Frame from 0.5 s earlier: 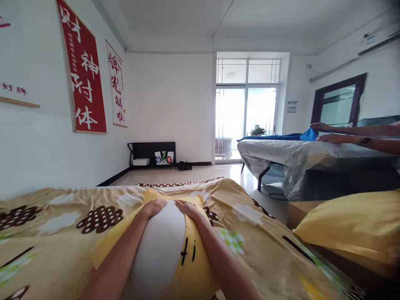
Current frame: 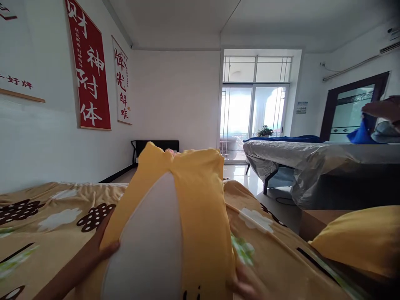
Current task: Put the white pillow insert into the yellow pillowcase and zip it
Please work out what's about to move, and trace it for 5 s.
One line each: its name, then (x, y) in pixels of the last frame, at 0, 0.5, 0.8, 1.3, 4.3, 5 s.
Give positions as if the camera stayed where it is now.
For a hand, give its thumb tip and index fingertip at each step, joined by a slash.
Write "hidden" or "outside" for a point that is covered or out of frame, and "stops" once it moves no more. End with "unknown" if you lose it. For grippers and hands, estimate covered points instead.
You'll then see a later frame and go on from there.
yellow pillowcase: (178, 229) (164, 201) (173, 245) (169, 237) (177, 237) (161, 264)
white pillow insert: (150, 246) (155, 172) (169, 211) (168, 202) hidden hidden
left hand: (122, 234)/(118, 206) (127, 159)/(98, 130) (161, 220)/(164, 211) (135, 278)/(145, 269) unknown
right hand: (218, 251)/(214, 223) (207, 168)/(212, 162) (185, 222)/(185, 208) (226, 255)/(215, 242) (247, 191)/(244, 192) (235, 228)/(221, 209)

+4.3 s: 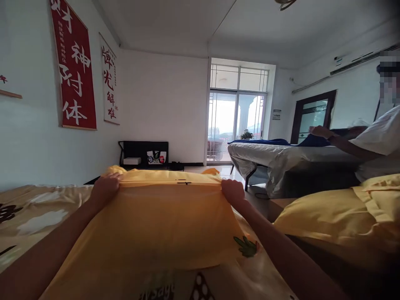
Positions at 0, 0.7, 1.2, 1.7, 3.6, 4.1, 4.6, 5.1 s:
yellow pillowcase: (168, 227) (153, 248) (151, 234) (153, 247) (182, 233) (160, 232) (153, 234) (155, 234)
right hand: (225, 184)/(224, 186) (216, 215)/(205, 201) (215, 205)/(203, 192) (208, 231)/(201, 225) (226, 168)/(226, 178) (215, 212)/(207, 200) (208, 223)/(199, 216) (209, 215)/(202, 217)

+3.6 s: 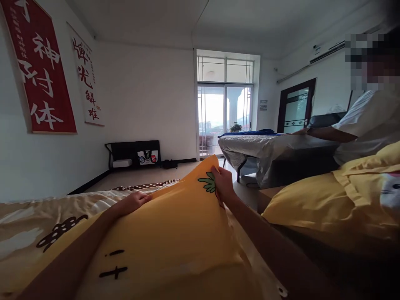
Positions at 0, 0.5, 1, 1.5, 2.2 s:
yellow pillowcase: (166, 242) (136, 248) (129, 251) (135, 248) (139, 250)
left hand: (155, 194)/(150, 206) (134, 188)/(131, 200) (131, 195)/(127, 205) (151, 223)/(152, 209) (186, 243)/(190, 240)
right hand: (210, 166)/(210, 176) (196, 217)/(189, 204) (192, 228)/(182, 222) (195, 217)/(189, 220) (180, 213)/(179, 212)

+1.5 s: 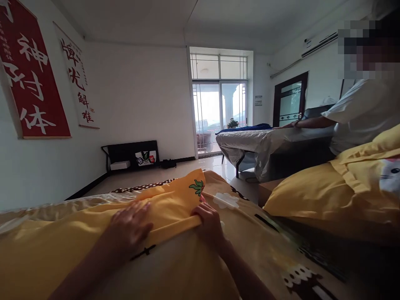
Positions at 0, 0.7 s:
left hand: (153, 224)/(153, 209) (189, 241)/(194, 238)
right hand: (198, 215)/(191, 218) (182, 212)/(181, 211)

